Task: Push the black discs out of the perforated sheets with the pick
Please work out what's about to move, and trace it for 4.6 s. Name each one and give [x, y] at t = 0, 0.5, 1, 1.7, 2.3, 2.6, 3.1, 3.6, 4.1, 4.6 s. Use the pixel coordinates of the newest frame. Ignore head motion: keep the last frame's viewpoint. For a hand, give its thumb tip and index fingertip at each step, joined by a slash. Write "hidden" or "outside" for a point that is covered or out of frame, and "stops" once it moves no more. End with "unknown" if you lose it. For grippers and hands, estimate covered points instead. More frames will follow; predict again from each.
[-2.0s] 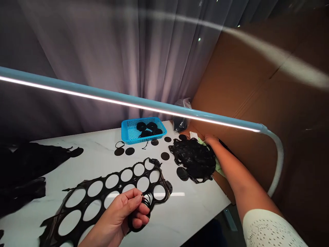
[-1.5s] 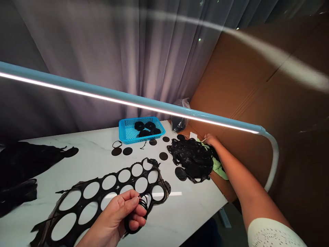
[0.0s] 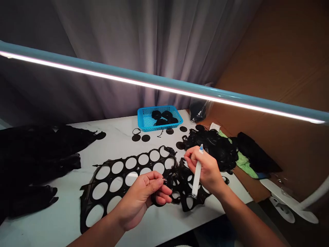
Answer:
white pick tool: [197, 174] [192, 200] [187, 201] [190, 201] [199, 211] [197, 209] [205, 199] [224, 143] [230, 162] [193, 198]
black perforated sheet: [129, 180] [129, 180] [129, 180] [129, 180] [129, 180] [129, 180] [129, 180] [129, 180] [129, 180] [124, 188]
bunch of black rings: [161, 192] [161, 193] [164, 190] [164, 187] [159, 199] [157, 199] [156, 197] [150, 191] [140, 190] [131, 188]
tangled black scrap sheet: [186, 185] [194, 187] [195, 186] [202, 174] [187, 195] [184, 195] [183, 184] [216, 154] [203, 151] [203, 151]
left hand: [165, 177]/[162, 184] [166, 178]/[164, 188] [170, 183]/[167, 188] [170, 183]/[166, 188] [161, 180]/[158, 192] [160, 181]/[158, 191] [156, 177]/[157, 185] [147, 175]/[151, 180] [144, 185]/[149, 177] [133, 194]/[140, 187]
right hand: [187, 161]/[197, 170] [170, 184]/[186, 185] [171, 188]/[180, 190] [172, 194]/[184, 189] [174, 188]/[189, 193] [175, 185]/[189, 191] [195, 188]/[197, 191] [226, 140]/[228, 141] [214, 146]/[205, 145] [181, 193]/[188, 195]

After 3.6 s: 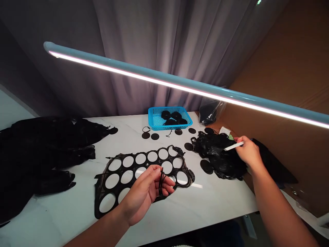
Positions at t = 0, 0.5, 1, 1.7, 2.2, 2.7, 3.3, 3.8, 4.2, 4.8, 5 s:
white pick tool: [234, 146] [242, 164] [201, 196] [191, 190] [191, 193] [183, 214] [173, 169] [167, 176] [176, 169] [176, 199] [176, 199]
black perforated sheet: [140, 175] [140, 175] [142, 176] [143, 181] [143, 181] [143, 181] [142, 180] [137, 185] [138, 186] [141, 184] [141, 184]
bunch of black rings: [162, 183] [151, 181] [142, 180] [157, 187] [158, 187] [157, 184] [142, 178] [141, 176] [138, 179] [144, 195] [144, 196]
tangled black scrap sheet: [226, 156] [216, 150] [216, 150] hidden hidden hidden hidden hidden hidden hidden hidden
left hand: [160, 168]/[163, 173] [155, 177]/[160, 170] [144, 185]/[150, 180] [162, 210]/[171, 194] [164, 212]/[172, 195] [163, 212]/[173, 195] [151, 198]/[155, 181] [150, 178]/[149, 169] [139, 173]/[143, 168] [150, 213]/[158, 200] [152, 215]/[158, 201]
right hand: [236, 144]/[239, 144] [226, 147]/[216, 145] [189, 190]/[195, 193] [176, 189]/[175, 189] [177, 192]/[178, 196] [177, 195]/[172, 197] [162, 173]/[165, 177] [152, 179]/[156, 183] [161, 171]/[164, 176] [162, 200]/[166, 204] [163, 199]/[167, 204]

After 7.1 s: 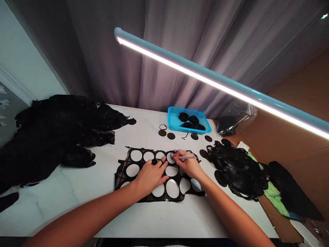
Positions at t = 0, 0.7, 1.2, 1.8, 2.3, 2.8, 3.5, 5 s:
white pick tool: [185, 158] [183, 164] [198, 144] [181, 163] [181, 166] [179, 169] [198, 144] [165, 174]
bunch of black rings: [157, 162] [158, 164] [156, 164] [157, 162] [157, 163] [158, 163] hidden [145, 164]
left hand: [166, 177]/[168, 163] [166, 178]/[168, 166] [166, 178]/[169, 166] [165, 174]/[170, 166] [166, 174]/[170, 166] [165, 175]/[169, 167] [164, 162]/[167, 155] [142, 172]/[156, 165]
right hand: [176, 158]/[176, 161] [173, 164]/[173, 166] [189, 142]/[190, 146] [175, 158]/[173, 160] [174, 166]/[172, 167] [174, 165]/[171, 166] [187, 145]/[191, 149] [162, 163]/[159, 166]

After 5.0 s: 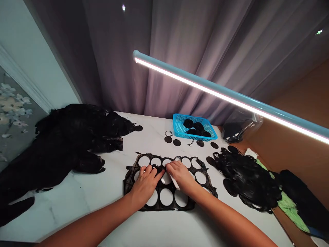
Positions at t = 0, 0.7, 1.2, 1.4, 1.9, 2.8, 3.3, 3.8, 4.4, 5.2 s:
white pick tool: [173, 180] [167, 163] [164, 173] [167, 167] [180, 140] [153, 179] [165, 149] [169, 169] [167, 192] [180, 172]
bunch of black rings: [154, 169] [144, 170] [137, 171] [138, 173] [132, 182] [119, 201] [119, 199] [134, 197] [134, 196] [147, 190]
left hand: [150, 177]/[164, 171] [134, 160]/[139, 157] [141, 179]/[153, 171] [140, 179]/[153, 171] [135, 167]/[140, 162] [136, 202]/[139, 189] [135, 203]/[139, 189] [148, 202]/[153, 187] [147, 201]/[153, 188] [161, 198]/[165, 184]
right hand: [170, 169]/[168, 172] [158, 167]/[161, 170] [157, 172]/[155, 174] [162, 159]/[161, 162] [168, 140]/[172, 142] [143, 184]/[146, 187] [162, 149]/[162, 152] [157, 176]/[163, 177] [155, 188]/[157, 192] [169, 176]/[173, 178]

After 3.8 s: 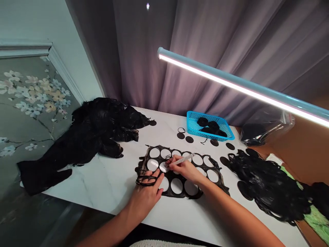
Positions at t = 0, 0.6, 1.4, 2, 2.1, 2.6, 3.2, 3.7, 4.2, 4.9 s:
white pick tool: [180, 161] [177, 181] [191, 164] [188, 169] [188, 170] [184, 186] [209, 149] [188, 185] [186, 193] [180, 172]
bunch of black rings: [147, 180] [146, 180] [158, 177] [140, 165] [144, 168] [157, 177] [152, 183] [153, 192] [153, 193] [140, 196]
left hand: [159, 187]/[164, 174] [158, 187]/[164, 175] [170, 185]/[176, 174] [158, 176]/[157, 163] [161, 175]/[163, 166] [170, 185]/[173, 174] [167, 191]/[172, 182] [167, 199]/[172, 190] [167, 198]/[173, 191] [156, 201]/[162, 189]
right hand: [169, 165]/[174, 167] [166, 176]/[167, 180] [180, 166]/[184, 169] [178, 171]/[182, 174] [177, 171]/[181, 174] [175, 174]/[176, 178] [194, 147]/[199, 152] [176, 188]/[181, 190] [175, 191]/[177, 195] [168, 176]/[173, 179]

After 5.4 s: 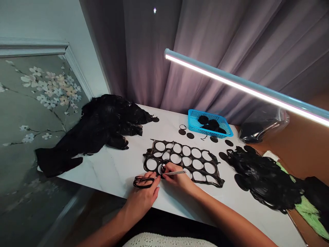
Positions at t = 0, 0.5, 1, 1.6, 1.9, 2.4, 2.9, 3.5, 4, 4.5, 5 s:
white pick tool: [174, 173] [190, 142] [164, 166] [164, 174] [173, 157] [210, 151] [226, 153] [224, 151] [222, 152] [229, 153] [238, 154]
bunch of black rings: [143, 182] [143, 183] [134, 180] [135, 180] [134, 180] [166, 166] [201, 151] [204, 150] [203, 151] [200, 148] [190, 146]
left hand: [157, 186]/[161, 178] [155, 187]/[162, 178] [149, 182]/[152, 174] [148, 184]/[151, 174] [147, 183]/[152, 173] [177, 146]/[180, 146] [209, 165]/[209, 144] [207, 145]/[206, 142] [210, 154]/[206, 146] [197, 143]/[197, 140] [187, 136]/[194, 137]
right hand: [165, 174]/[168, 176] [182, 141]/[185, 144] [154, 170]/[160, 171] [155, 174]/[156, 175] [168, 151]/[167, 154] [196, 155]/[199, 156] [214, 154]/[216, 158] [215, 149]/[215, 153] [214, 150]/[215, 154] [216, 149]/[216, 154] [223, 146]/[222, 152]

